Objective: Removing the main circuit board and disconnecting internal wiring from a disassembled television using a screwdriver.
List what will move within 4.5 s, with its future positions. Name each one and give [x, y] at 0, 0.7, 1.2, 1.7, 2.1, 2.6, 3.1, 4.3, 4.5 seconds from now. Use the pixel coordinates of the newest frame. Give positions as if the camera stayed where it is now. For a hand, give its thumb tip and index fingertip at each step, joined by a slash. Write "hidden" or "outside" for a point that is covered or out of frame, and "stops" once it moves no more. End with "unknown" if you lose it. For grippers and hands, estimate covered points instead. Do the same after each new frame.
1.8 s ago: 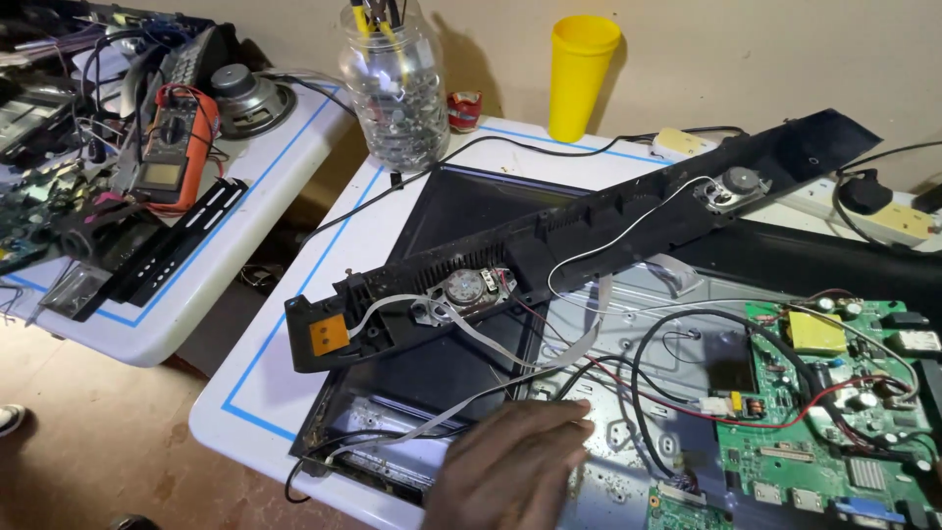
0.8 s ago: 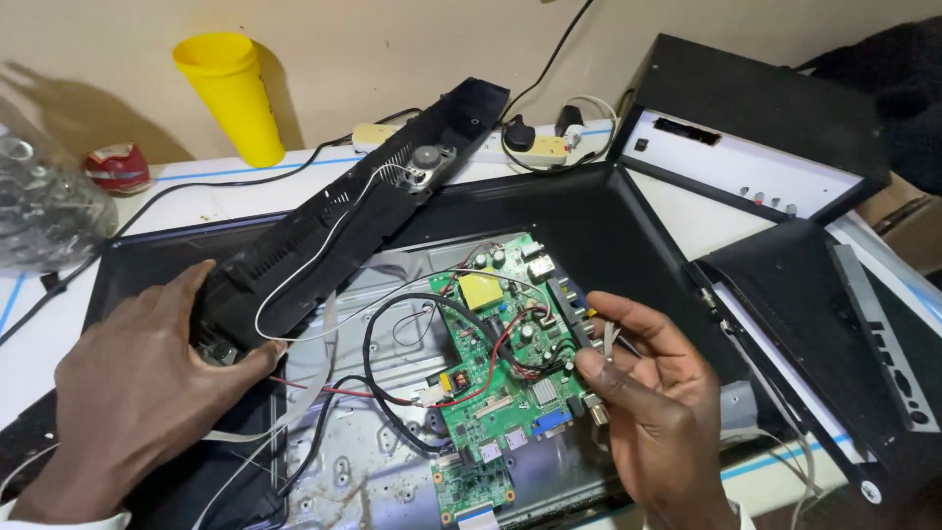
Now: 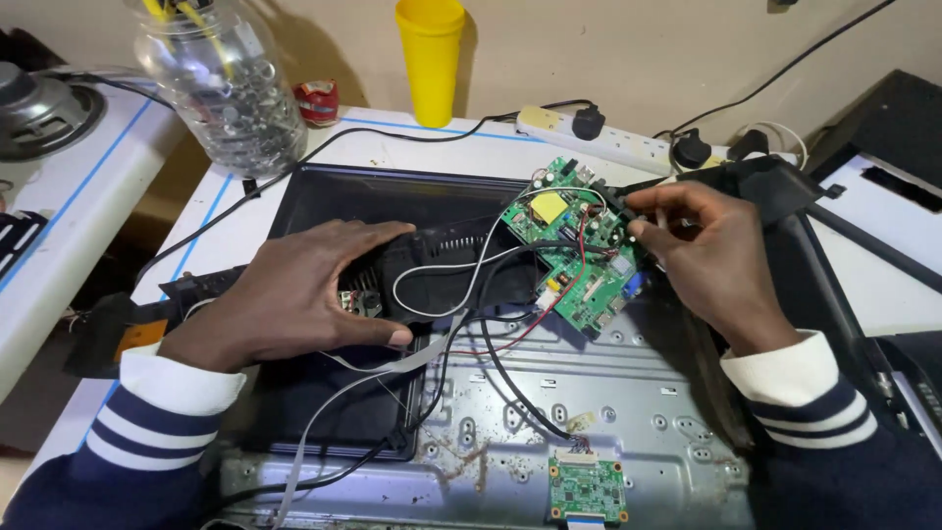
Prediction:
long black plastic speaker panel: [456, 265] [362, 277] stops
grey ribbon cable with white connector: [662, 224] [743, 280] [744, 401] [646, 429] [663, 420] [659, 403] [638, 401] [631, 398] [634, 393]
left hand: [409, 340]/[417, 226] [329, 338]/[291, 258] [542, 441]/[545, 411] [543, 402]/[549, 374] [519, 208]/[514, 185] [519, 214]/[519, 204] [506, 217]/[509, 218] stops
right hand: [632, 224]/[627, 203] [767, 234]/[770, 190] [787, 380]/[770, 300] [674, 344]/[652, 318] [660, 301]/[656, 287] [629, 318]/[629, 288] [611, 312]/[612, 288] [598, 305]/[601, 292] [613, 304]/[621, 284]

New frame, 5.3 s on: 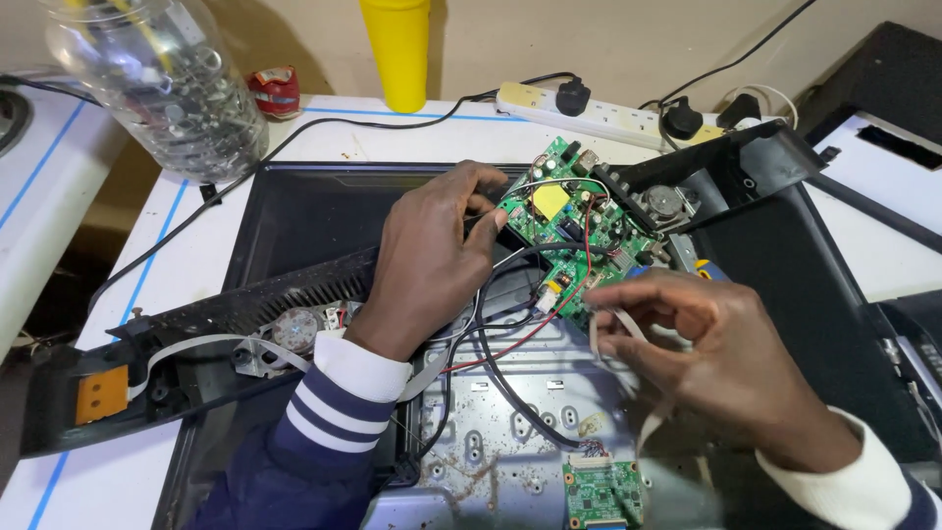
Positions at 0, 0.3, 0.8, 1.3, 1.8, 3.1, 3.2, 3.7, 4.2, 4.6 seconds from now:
grey ribbon cable with white connector: [655, 412] [662, 396] [647, 380] [635, 388] [634, 389] [655, 388] stops
right hand: [600, 345]/[587, 301] [653, 295]/[638, 283] [622, 287]/[608, 274] [610, 299]/[600, 296] [610, 295]/[597, 297] [669, 336]/[624, 302] [763, 359]/[708, 314] outside outside outside/[930, 383]

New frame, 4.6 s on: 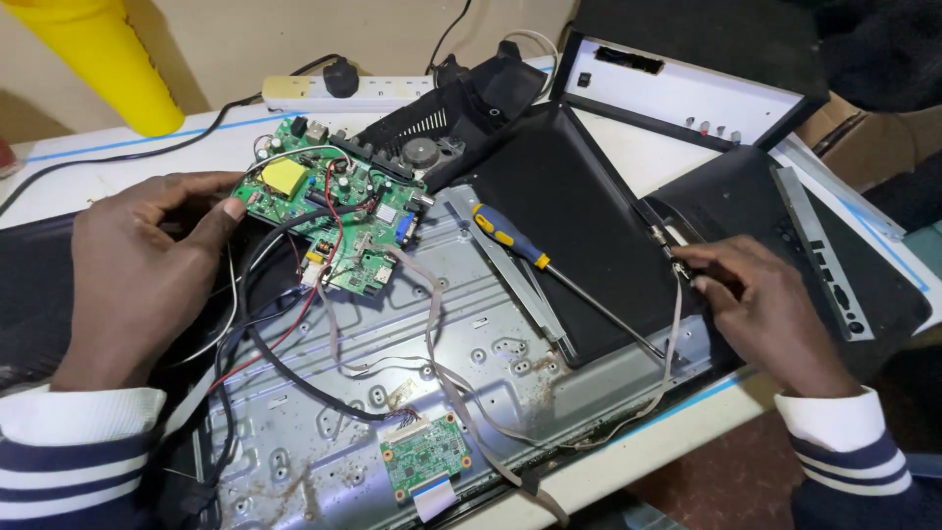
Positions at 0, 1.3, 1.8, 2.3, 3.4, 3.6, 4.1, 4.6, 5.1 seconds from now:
grey ribbon cable with white connector: [431, 336] [431, 336] [431, 336] [192, 359] [205, 247] [300, 163] [322, 178] [355, 120] [358, 128]
small sensor board with red LED: [674, 258] [630, 281] [643, 325] [621, 314] [640, 307] [642, 306] [656, 286] [638, 310] [639, 311]
small green button board: hidden hidden hidden outside outside [154, 485] [209, 404] [215, 402] [206, 395]
right hand: [699, 292]/[676, 252] [635, 289]/[652, 261] [642, 343]/[649, 298] [624, 327]/[622, 286] [635, 314]/[646, 275] [638, 315]/[647, 274] [646, 292]/[641, 262] [638, 329]/[650, 289] [640, 331]/[650, 287]

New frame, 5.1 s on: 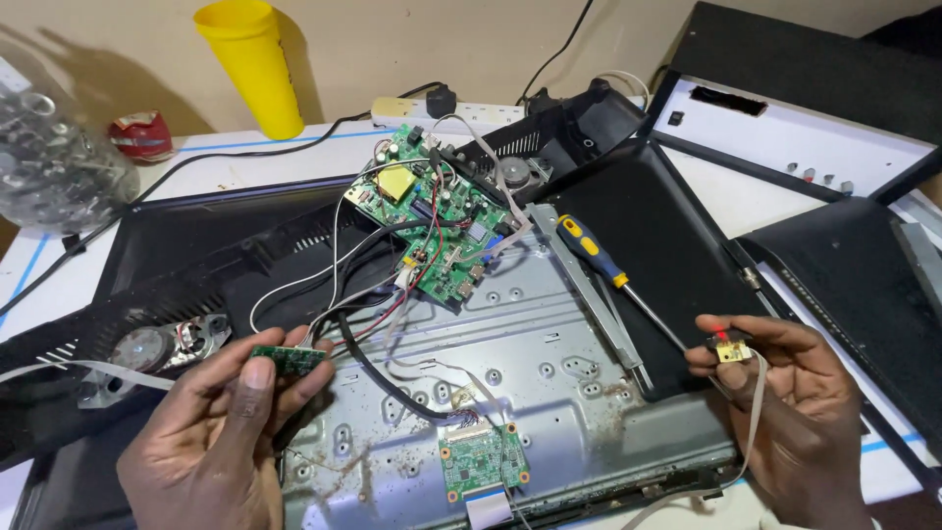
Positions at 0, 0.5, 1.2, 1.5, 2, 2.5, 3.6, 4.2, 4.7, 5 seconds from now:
grey ribbon cable with white connector: [464, 132] [511, 234] [468, 199] [466, 199] [477, 215] [481, 215] [424, 191] [436, 196] [428, 189] [411, 186]
small green button board: [289, 361] [288, 364] [273, 360] [277, 365] [267, 358] [271, 363] [264, 360] [262, 366] [253, 359] [250, 359]
left hand: [261, 361]/[266, 339] [254, 357]/[262, 341] [239, 366]/[249, 338] [246, 368]/[255, 350] [237, 367]/[246, 334] [245, 366]/[257, 345] [228, 365]/[253, 331] [243, 363]/[249, 342] [253, 371]/[234, 332] [257, 379]/[235, 335]

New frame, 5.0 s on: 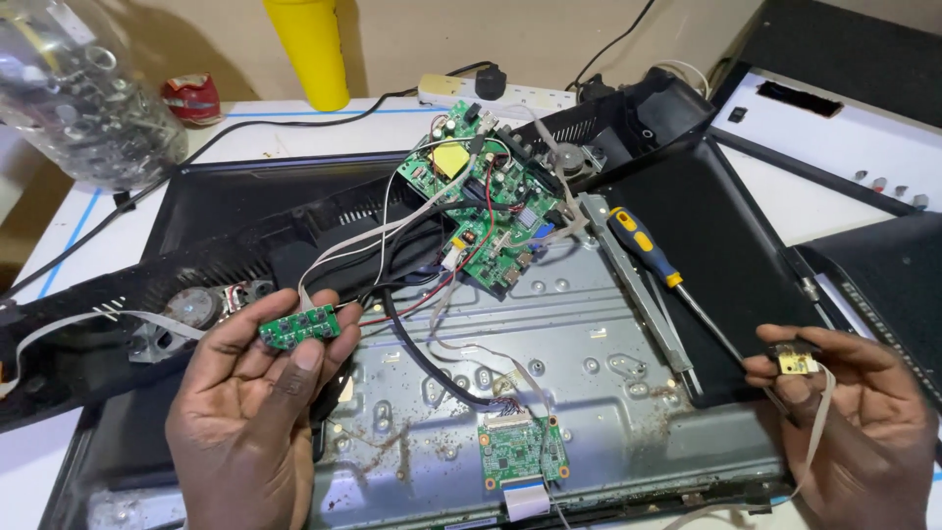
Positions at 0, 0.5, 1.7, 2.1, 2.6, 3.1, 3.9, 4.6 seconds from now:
grey ribbon cable with white connector: [471, 165] [455, 159] [452, 155] [453, 160] [454, 160] [454, 164] [460, 165] [434, 164]
small green button board: [300, 328] [285, 328] [285, 330] stops
left hand: [308, 349]/[286, 303] [293, 346]/[274, 310] [299, 347]/[274, 313] [300, 351]/[271, 316] [297, 352]/[277, 318] [298, 351]/[279, 316] [298, 353]/[275, 313] [259, 348]/[279, 316]
right hand: [785, 381]/[806, 342] [784, 377]/[804, 339] [777, 384]/[801, 336] [780, 383]/[803, 341] [782, 379]/[805, 336] [781, 378]/[803, 336] [779, 378]/[794, 324] [779, 364]/[797, 316]

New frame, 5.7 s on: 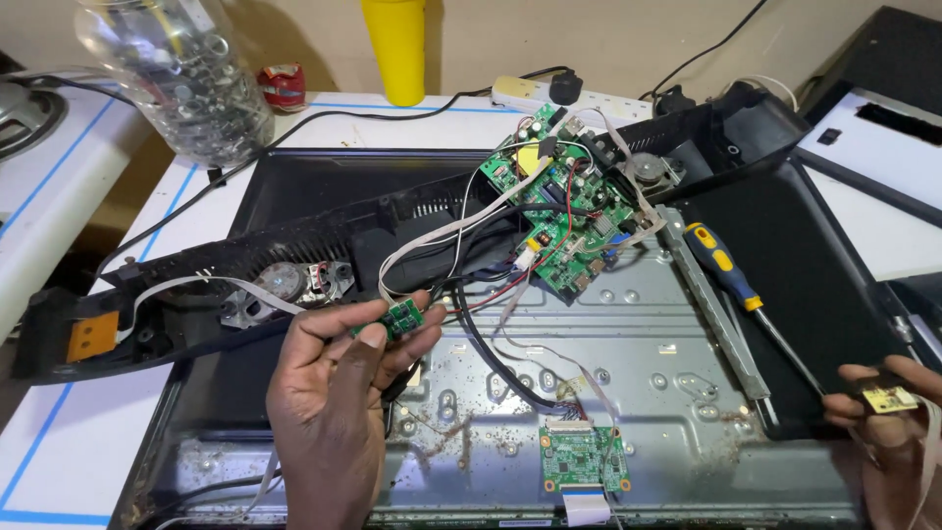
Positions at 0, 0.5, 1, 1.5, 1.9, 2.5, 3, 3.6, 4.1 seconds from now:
grey ribbon cable with white connector: [542, 166] [537, 161] [543, 159] [545, 161] [541, 159] [539, 152] [545, 160] [560, 163] [570, 167]
left hand: [371, 328]/[380, 309] [372, 328]/[382, 303] [379, 328]/[387, 307] [381, 330]/[390, 308] [389, 330]/[393, 306] [375, 325]/[393, 292] [376, 321]/[395, 298] [376, 327]/[392, 301] [378, 329]/[390, 308]

